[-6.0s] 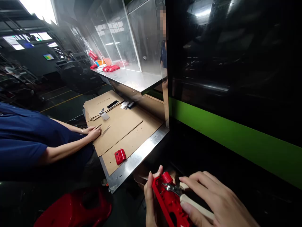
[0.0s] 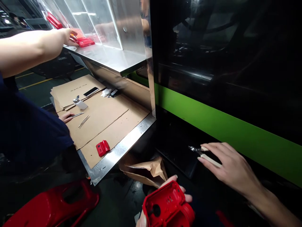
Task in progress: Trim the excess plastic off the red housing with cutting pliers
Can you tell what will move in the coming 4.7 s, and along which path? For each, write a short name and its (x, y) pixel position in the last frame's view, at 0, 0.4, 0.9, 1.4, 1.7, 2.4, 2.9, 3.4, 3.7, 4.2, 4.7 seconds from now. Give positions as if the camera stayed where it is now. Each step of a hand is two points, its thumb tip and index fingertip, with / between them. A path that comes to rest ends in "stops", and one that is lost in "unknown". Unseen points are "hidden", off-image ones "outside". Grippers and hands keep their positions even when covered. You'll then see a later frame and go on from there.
red plastic housing: hidden (173, 213) (175, 222) (178, 226) outside outside (179, 226) (180, 224) (182, 225) outside outside
white-handled cutting pliers: (202, 153) (201, 190) (202, 201) (203, 206) (203, 210) (202, 212) (203, 209) (209, 200) (208, 208) (209, 210) (211, 214)
right hand: (202, 161)/(202, 148) (207, 196)/(195, 178) (207, 203)/(195, 188) (209, 209)/(197, 193) (213, 210)/(199, 198) (214, 207)/(198, 197) (213, 206)/(202, 197) (218, 208)/(204, 188) (215, 210)/(203, 195) (214, 211)/(203, 197) (219, 208)/(205, 201)

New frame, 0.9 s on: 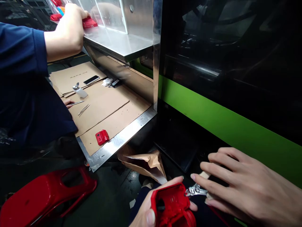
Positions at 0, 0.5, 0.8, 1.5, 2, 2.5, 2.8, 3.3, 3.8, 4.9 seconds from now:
red plastic housing: (172, 208) (176, 211) (179, 216) (178, 217) (176, 212) (177, 210) (179, 211) (181, 213) (184, 217) (159, 197)
white-handled cutting pliers: (200, 190) (201, 195) (200, 199) (199, 200) (201, 198) (206, 190) (205, 197) (206, 199) (208, 202) (180, 192)
left hand: (150, 218)/(179, 180) (154, 213)/(183, 183) (159, 216)/(187, 188) (158, 222)/(186, 190) (160, 205)/(184, 186) (160, 201)/(185, 184) (161, 201)/(187, 186) (162, 205)/(189, 190) (168, 208)/(194, 193) (139, 182)/(171, 170)
right hand: (205, 192)/(194, 178) (207, 198)/(196, 183) (210, 199)/(197, 187) (212, 196)/(196, 186) (210, 195)/(199, 187) (214, 198)/(202, 179) (211, 199)/(201, 186) (211, 200)/(201, 187) (217, 197)/(202, 190) (183, 197)/(177, 174)

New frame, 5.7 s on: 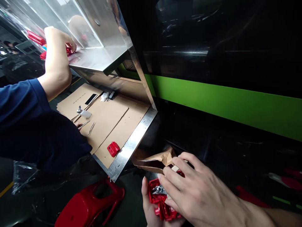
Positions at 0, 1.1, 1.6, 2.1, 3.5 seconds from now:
red plastic housing: (163, 201) (168, 205) (178, 192) (176, 191) (109, 126)
white-handled cutting pliers: (164, 189) (170, 192) (187, 184) (205, 171) hidden
left hand: (152, 176)/(172, 177) (157, 178)/(174, 184) (156, 180)/(185, 173) (157, 201)/(169, 160) (112, 126)/(107, 121)
right hand: (166, 187)/(162, 177) (173, 192)/(174, 188) (180, 195)/(183, 182) (209, 168)/(200, 170) unknown

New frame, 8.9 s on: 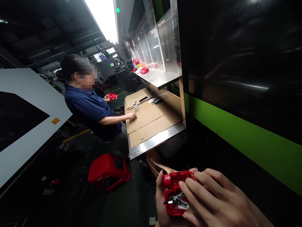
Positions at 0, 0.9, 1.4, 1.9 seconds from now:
red plastic housing: (178, 192) (184, 188) (184, 188) (161, 186)
white-handled cutting pliers: (182, 202) (193, 196) (218, 168) (233, 153)
left hand: (166, 171)/(194, 175) (165, 169)/(190, 165) (172, 205)/(179, 164) (140, 192)/(162, 158)
right hand: (185, 203)/(180, 189) (192, 210)/(192, 178) unknown

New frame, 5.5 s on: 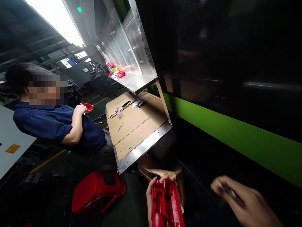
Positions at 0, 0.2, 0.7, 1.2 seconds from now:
red plastic housing: (165, 205) (161, 198) (151, 194) (108, 166)
white-handled cutting pliers: hidden (218, 163) (220, 171) (155, 145)
left hand: (154, 204)/(155, 181) (136, 211)/(158, 172) (123, 208)/(154, 165) (89, 174)/(117, 150)

